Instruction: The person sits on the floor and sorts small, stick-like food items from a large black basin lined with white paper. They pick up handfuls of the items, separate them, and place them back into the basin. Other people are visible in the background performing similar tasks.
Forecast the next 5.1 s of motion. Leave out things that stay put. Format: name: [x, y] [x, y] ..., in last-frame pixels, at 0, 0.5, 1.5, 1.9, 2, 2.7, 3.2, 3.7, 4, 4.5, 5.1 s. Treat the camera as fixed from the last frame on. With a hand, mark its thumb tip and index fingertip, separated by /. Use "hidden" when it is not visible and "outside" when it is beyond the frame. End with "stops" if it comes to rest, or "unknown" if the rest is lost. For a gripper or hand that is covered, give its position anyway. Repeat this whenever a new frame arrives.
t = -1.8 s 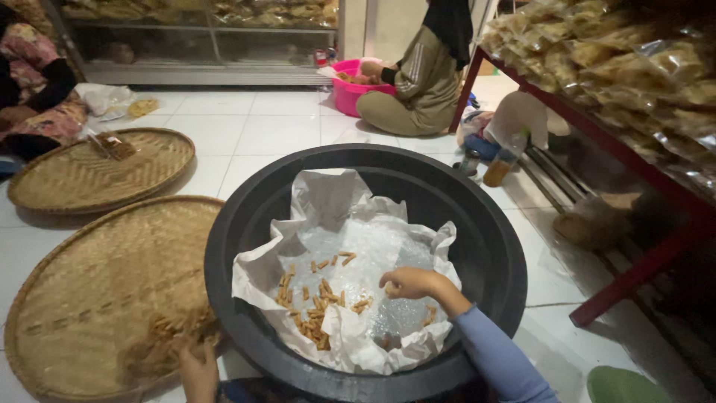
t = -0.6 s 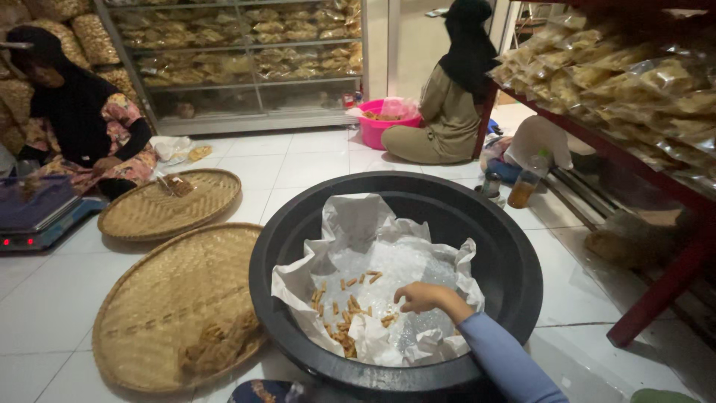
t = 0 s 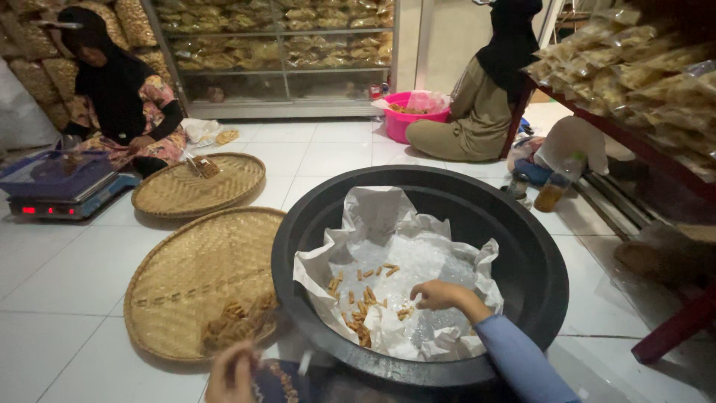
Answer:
clear plastic bag for snack sticks: [280, 353] [408, 228] [470, 283] [454, 287] [445, 295] [439, 296] [427, 308] [417, 311] [412, 308] [412, 304] [414, 301]
left hand: [244, 351]/[242, 337] [391, 231]/[397, 224] [500, 317]/[486, 307] [449, 292]/[457, 286] [450, 287]/[451, 282] [451, 276]/[443, 274] [432, 291]/[427, 284] [421, 301]/[423, 292] [415, 274]/[415, 271] stops
right hand: [419, 306]/[413, 298] [414, 294]/[409, 290] [435, 310]/[438, 302] [413, 321]/[410, 312] [407, 322]/[403, 312] [409, 311]/[401, 299] [418, 316]/[416, 308] [415, 324]/[413, 316] [408, 321]/[407, 312] [395, 350]/[390, 345] [380, 356]/[378, 352]

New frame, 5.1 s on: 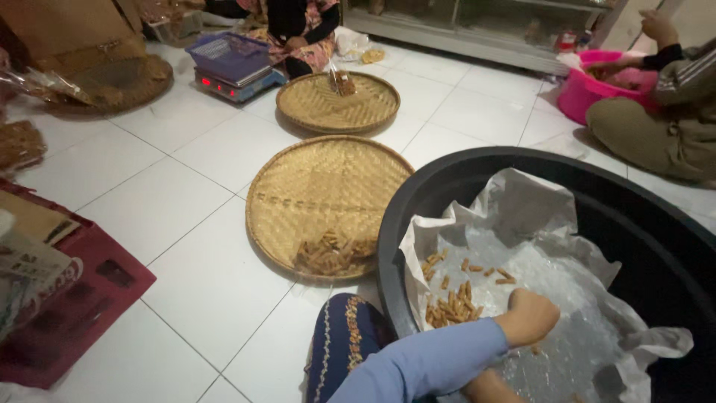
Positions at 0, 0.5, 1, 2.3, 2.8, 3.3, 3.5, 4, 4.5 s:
clear plastic bag for snack sticks: [524, 345] [501, 294] [485, 307] [508, 323] [495, 317] [484, 312] [484, 314] [484, 328] [481, 322]
handful of fried snack sticks: [453, 308] [469, 329] [478, 337] [536, 288] [475, 343] [475, 343] [475, 343] [469, 372] [475, 358]
left hand: [542, 315]/[542, 314] [509, 269]/[511, 270] [499, 279]/[498, 280] [530, 294]/[530, 304] [518, 289]/[521, 291] [507, 288]/[510, 287] [505, 290]/[513, 289] [506, 301]/[512, 298] [501, 290]/[506, 284]
right hand: [451, 373]/[450, 366] [483, 363]/[480, 361] [430, 339]/[430, 329] [537, 299]/[544, 272] [542, 295]/[556, 272] [470, 391]/[463, 376] [453, 399]/[446, 386] outside/[442, 397] [479, 393]/[473, 385]

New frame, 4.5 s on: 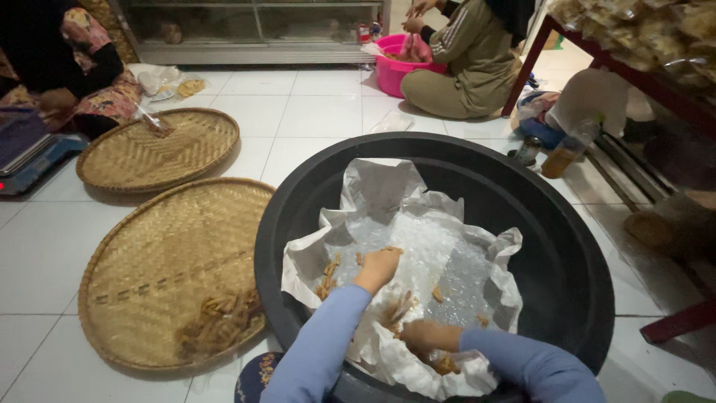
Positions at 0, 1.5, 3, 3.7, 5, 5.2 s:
handful of fried snack sticks: [401, 331] [404, 253] [408, 307] [421, 270] [412, 265] [412, 265]
left hand: [394, 260]/[395, 254] [392, 276]/[399, 271] [390, 267]/[395, 262] [393, 268]/[399, 264] [396, 279]/[401, 263] [398, 281]/[403, 255]
right hand: [417, 357]/[411, 353] [413, 267]/[403, 254] [413, 321]/[404, 315] [425, 285]/[416, 274] [416, 284]/[406, 263] [416, 283]/[406, 263]

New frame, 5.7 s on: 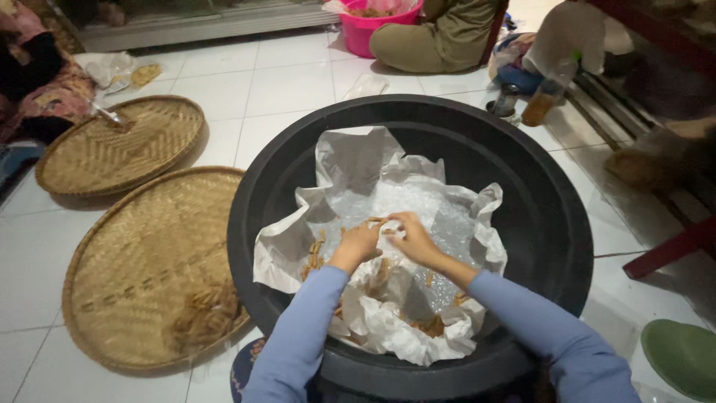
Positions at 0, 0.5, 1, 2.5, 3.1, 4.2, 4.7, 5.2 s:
handful of fried snack sticks: [389, 228] [377, 282] [375, 280] [375, 275] [375, 274] [374, 276] [375, 279] [366, 271]
left hand: [379, 253]/[382, 221] [369, 250]/[370, 248] [369, 249]/[370, 247] [372, 256]/[374, 255] [369, 256]/[370, 254] [371, 253]/[368, 252] [383, 260]/[373, 255] [358, 234]/[357, 236]
right hand: [392, 239]/[389, 219] [411, 319]/[404, 300] [398, 351]/[400, 347] [382, 232]/[382, 234] [403, 228]/[404, 226] [404, 305]/[401, 304] [383, 234]/[375, 230] [407, 239]/[402, 224]

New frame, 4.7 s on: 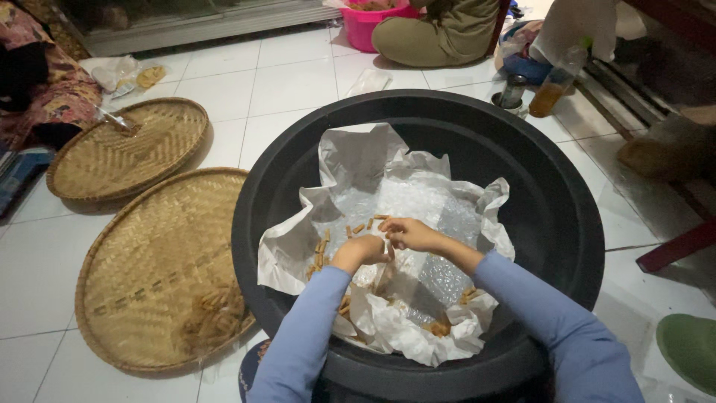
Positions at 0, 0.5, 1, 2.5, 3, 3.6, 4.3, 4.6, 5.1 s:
clear plastic bag for snack sticks: [383, 272] [373, 266] [328, 238] [336, 215] [349, 233] [350, 254] [351, 257] [354, 255] [291, 227]
handful of fried snack sticks: [383, 279] [373, 271] hidden [343, 220] [354, 241] [352, 260] [353, 261] [357, 255] [303, 223]
left hand: [390, 259]/[380, 254] [364, 234]/[363, 236] [324, 203]/[324, 206] [346, 214]/[336, 207] [359, 217]/[361, 217] [353, 233]/[355, 230] [349, 241]/[353, 236] [343, 235]/[344, 231] [255, 226]/[252, 224]
right hand: [389, 234]/[381, 230] [414, 238]/[408, 223] [374, 231]/[376, 216] [320, 281]/[315, 275] [363, 324]/[353, 316] [376, 265]/[380, 263] [386, 229]/[380, 225] [405, 285]/[397, 278] [433, 253]/[426, 241]

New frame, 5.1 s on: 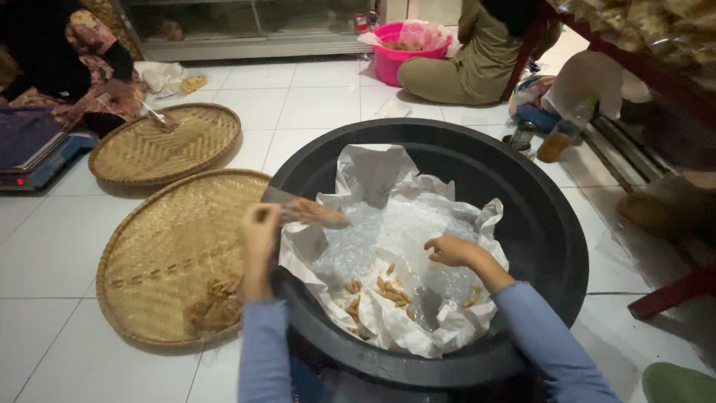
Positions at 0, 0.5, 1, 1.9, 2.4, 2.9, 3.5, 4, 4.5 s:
clear plastic bag for snack sticks: [309, 210] [165, 277] [221, 307] [240, 301] stops
empty clear plastic bag: hidden hidden hidden hidden [337, 385] [353, 242] [421, 255] [427, 258] [420, 261]
handful of fried snack sticks: [318, 213] [168, 277] hidden hidden hidden hidden hidden hidden hidden
left hand: [277, 209]/[275, 208] [129, 240]/[128, 245] [233, 278]/[225, 276] [344, 381]/[331, 366] [319, 367]/[311, 364] [321, 245]/[318, 232] [420, 257]/[424, 229] [442, 249]/[434, 238] [432, 254]/[427, 245]
right hand: [431, 259]/[425, 248] [431, 268]/[423, 257] [432, 270]/[424, 259] [427, 274]/[420, 261] [426, 275]/[419, 262] [421, 270]/[414, 260] [426, 257]/[425, 252] [424, 251]/[415, 228] [415, 255]/[413, 245]

